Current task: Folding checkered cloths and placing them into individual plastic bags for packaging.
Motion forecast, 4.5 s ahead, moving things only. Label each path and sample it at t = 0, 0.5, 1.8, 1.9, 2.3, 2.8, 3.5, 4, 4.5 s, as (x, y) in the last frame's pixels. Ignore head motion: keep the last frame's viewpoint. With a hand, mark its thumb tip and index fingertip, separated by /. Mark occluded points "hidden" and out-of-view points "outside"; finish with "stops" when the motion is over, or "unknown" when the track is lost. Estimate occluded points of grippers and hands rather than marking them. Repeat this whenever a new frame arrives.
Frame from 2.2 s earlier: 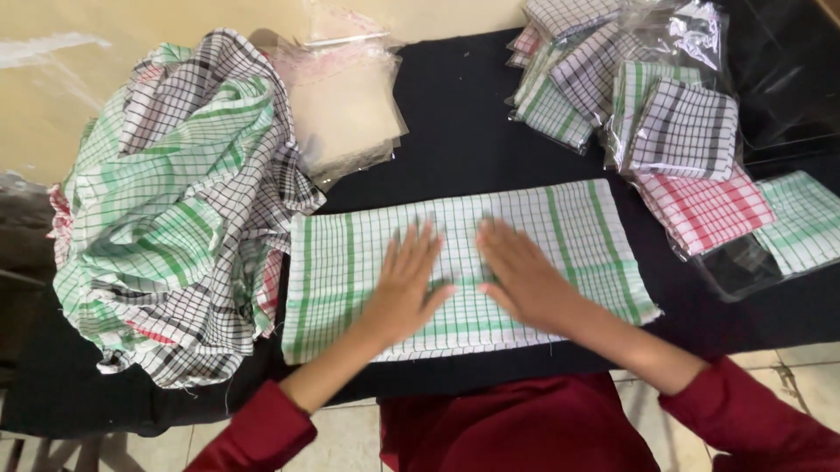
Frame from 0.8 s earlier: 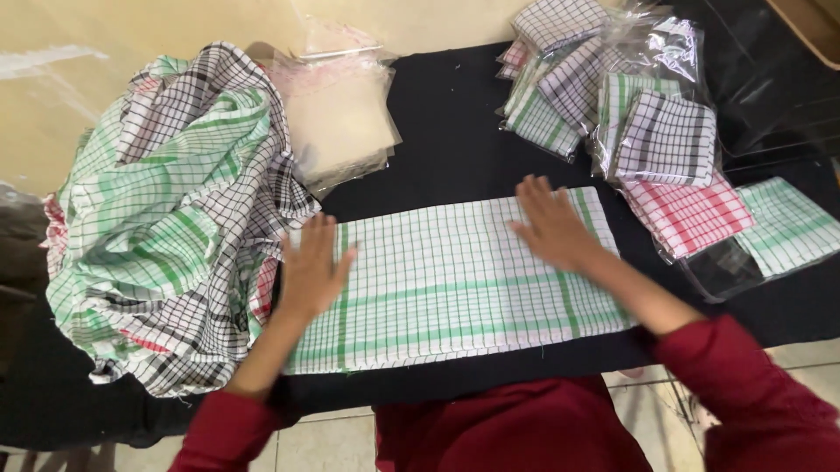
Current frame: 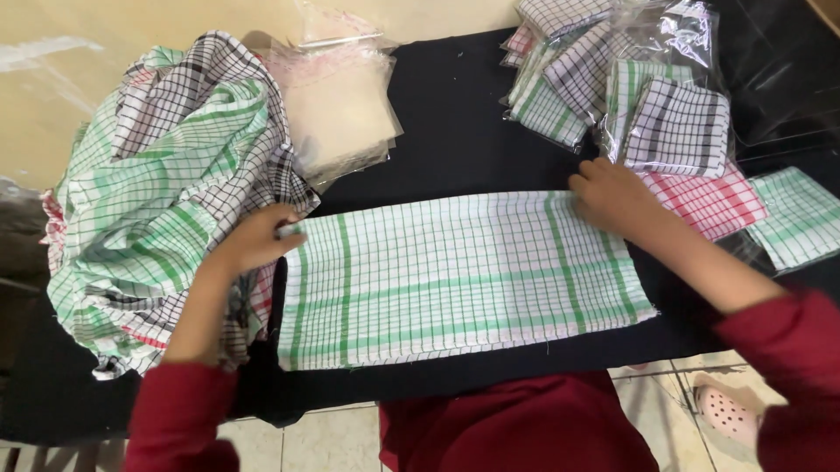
green and white checkered cloth: (459, 277) (458, 306) (467, 307) (468, 307) (465, 309) (453, 311) (442, 252) (426, 270) (424, 266)
left hand: (308, 239)/(303, 227) (293, 345)/(291, 348) (481, 325)/(468, 270) (474, 329)/(460, 271) (346, 324)/(315, 283) (314, 316)/(298, 284) (294, 336)/(310, 336) (308, 371)/(309, 367) (305, 375)/(310, 370)
right hand: (580, 202)/(575, 184) (649, 314)/(618, 297) (480, 322)/(477, 272) (487, 324)/(483, 271) (579, 294)/(592, 243) (600, 281)/(600, 234) (563, 139)/(563, 120) (416, 280)/(399, 237) (493, 180)/(494, 142)

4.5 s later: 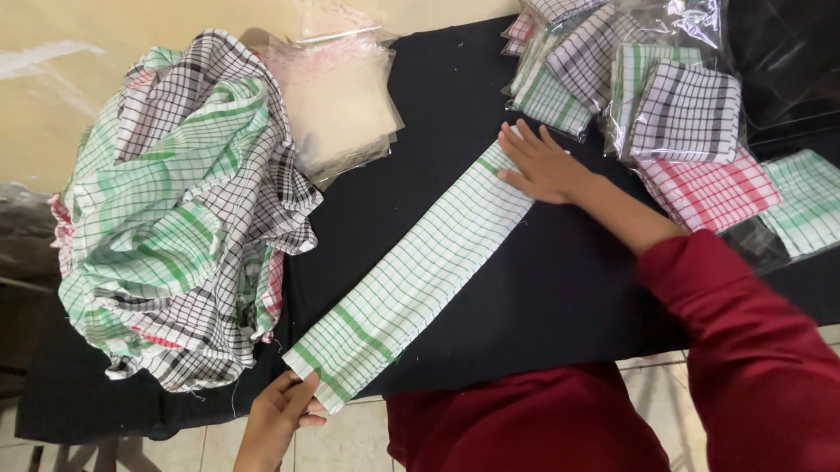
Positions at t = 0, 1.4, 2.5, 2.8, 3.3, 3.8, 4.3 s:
green and white checkered cloth: (430, 262) (459, 241) (458, 241) (459, 241) (449, 248) (474, 219) (477, 217)
left hand: (315, 374)/(320, 369) (358, 283)/(367, 279) (407, 319)/(384, 276) (380, 298)/(375, 280) (361, 301)/(372, 311) (402, 211)/(423, 242) (444, 251)/(443, 221)
right hand: (499, 173)/(500, 134) (382, 293)/(372, 281) (415, 354)/(393, 295) (423, 333)/(401, 297) (416, 368)/(390, 307) (443, 258)/(433, 243) (450, 239)/(438, 238)

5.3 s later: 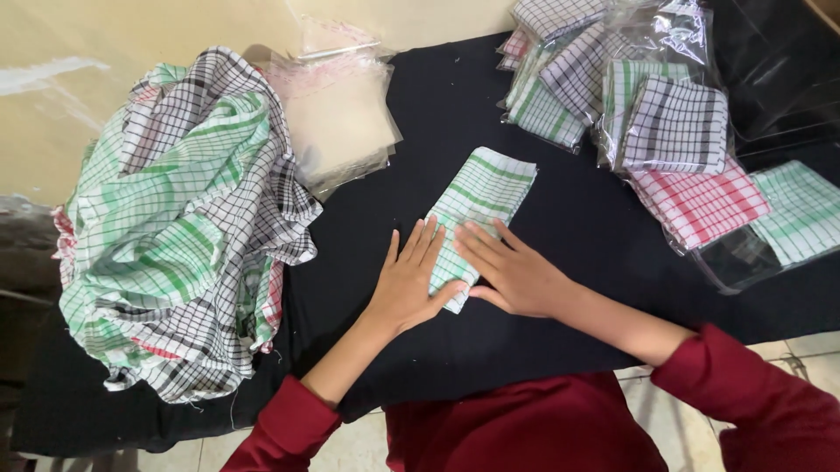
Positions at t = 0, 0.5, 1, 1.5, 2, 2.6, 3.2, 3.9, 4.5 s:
green and white checkered cloth: (472, 226) (470, 226) (464, 237) (470, 206) stops
left hand: (464, 287)/(443, 231) (425, 240)/(413, 239) (422, 250)/(431, 272) (465, 191)/(467, 184) (489, 213)/(477, 180) (468, 203)/(462, 174) (439, 184)/(444, 173) (349, 174)/(347, 167) (357, 162)/(356, 159)
right hand: (467, 293)/(454, 245) (477, 294)/(460, 241) (485, 289)/(463, 251) (492, 194)/(472, 217) (505, 190)/(506, 202) (485, 210)/(492, 177) (501, 201)/(502, 167) (514, 179)/(504, 165) (510, 177)/(504, 162)

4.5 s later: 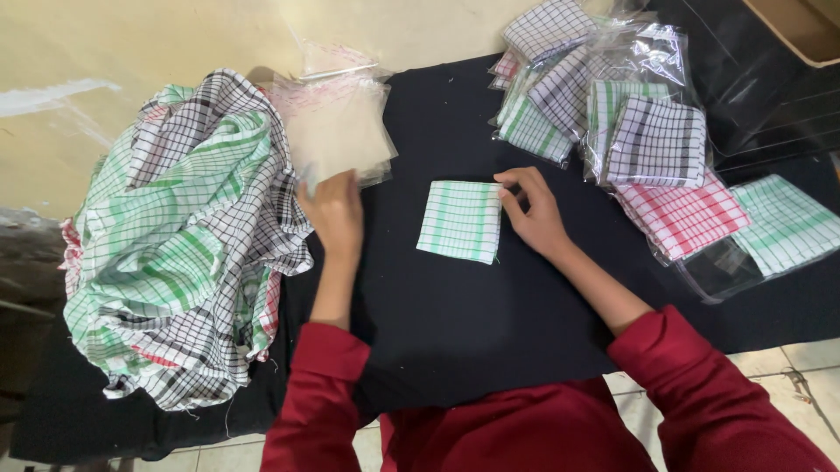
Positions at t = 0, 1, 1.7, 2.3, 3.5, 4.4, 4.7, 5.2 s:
green and white checkered cloth: (461, 222) (461, 222) (461, 222) (461, 222) (489, 198) (478, 128) (464, 136) (453, 138)
clear plastic bag: (339, 134) (499, 236) (486, 236) (474, 219) (458, 260) (463, 249) (468, 250) (474, 247)
left hand: (354, 177)/(352, 174) (476, 215)/(479, 200) (472, 212)/(445, 183) (440, 201)/(442, 187) (453, 221)/(466, 221) (454, 219)/(466, 211) stops
right hand: (500, 191)/(494, 176) (509, 201)/(502, 186) (521, 184)/(509, 179) (482, 175)/(428, 169) (487, 193)/(492, 169) (490, 126)/(500, 101) (475, 128)/(484, 91) (463, 129)/(474, 102)

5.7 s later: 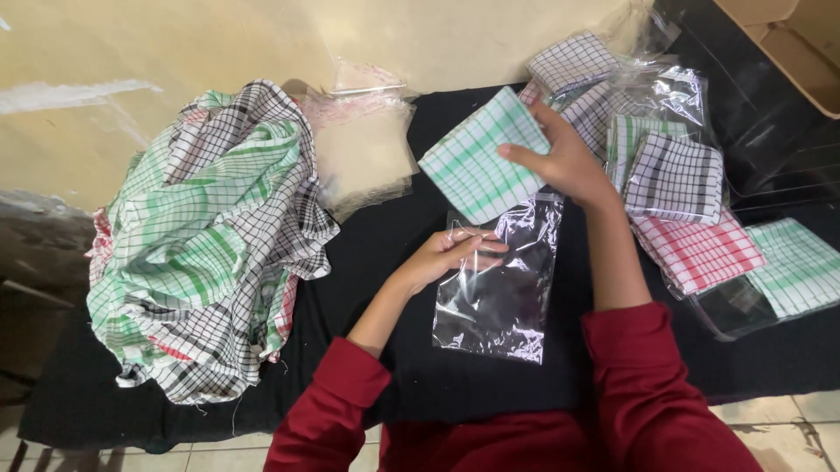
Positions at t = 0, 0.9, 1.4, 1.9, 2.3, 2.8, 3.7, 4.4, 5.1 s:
green and white checkered cloth: (486, 156) (494, 172) (499, 165) (496, 177) (511, 182) (514, 184) (501, 203) (481, 214) (473, 243)
clear plastic bag: (499, 275) (494, 270) (494, 269) (484, 256) (480, 267) (470, 265) (467, 271) (473, 261) (470, 244)
left hand: (481, 238)/(498, 236) (482, 245)/(493, 241) (475, 234)/(489, 240) (471, 227)/(485, 216) (460, 221)/(484, 209) (461, 224)/(479, 210) (463, 227)/(476, 209) (460, 220)/(473, 212) (454, 206)/(465, 198)
right hand: (495, 146)/(505, 125) (513, 145)/(520, 122) (516, 147)/(525, 124) (513, 153)/(511, 127) (518, 160)/(512, 135) (517, 162)/(511, 139) (498, 181)/(490, 155) (465, 187)/(467, 167) (457, 194)/(466, 202)

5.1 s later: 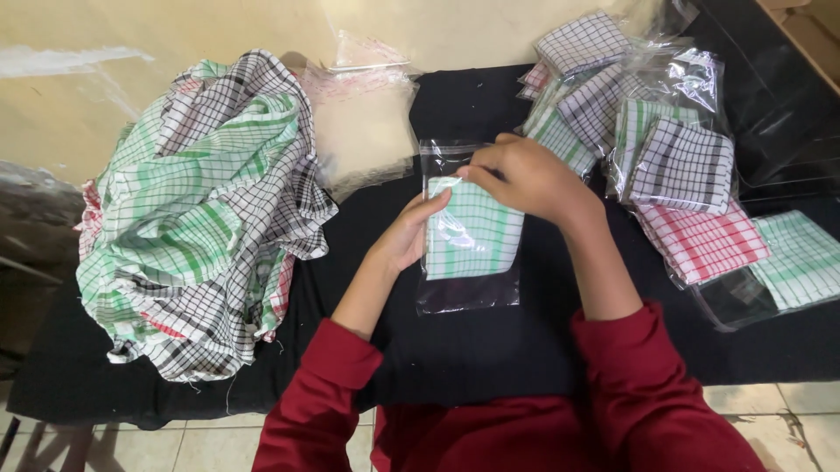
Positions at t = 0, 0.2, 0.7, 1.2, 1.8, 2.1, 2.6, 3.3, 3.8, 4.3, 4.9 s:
green and white checkered cloth: (474, 228) (473, 236) (466, 241) (453, 223) (453, 214) (462, 231) (461, 225) (458, 228) (458, 229) (450, 228) (449, 205)
clear plastic bag: (471, 228) (471, 226) (468, 218) (448, 199) (451, 182) (461, 206) (464, 206) (460, 210) (460, 211) (454, 214) (451, 178)
left hand: (456, 189)/(467, 181) (455, 192)/(464, 176) (455, 191)/(466, 164) (412, 170)/(433, 138) (408, 159)/(427, 156) (425, 179)/(435, 183) (452, 205)/(441, 180) (451, 215)/(439, 191) (444, 197)/(437, 188) (410, 195)/(408, 196) (424, 181)/(412, 175)
right hand: (460, 176)/(469, 185) (453, 191)/(470, 199) (434, 227)/(449, 208) (475, 168)/(468, 160) (477, 132)/(482, 142) (481, 158)/(486, 170) (467, 183)/(473, 153) (449, 212)/(461, 187) (501, 170)/(485, 173) (528, 182)/(517, 182) (483, 211)/(489, 196)

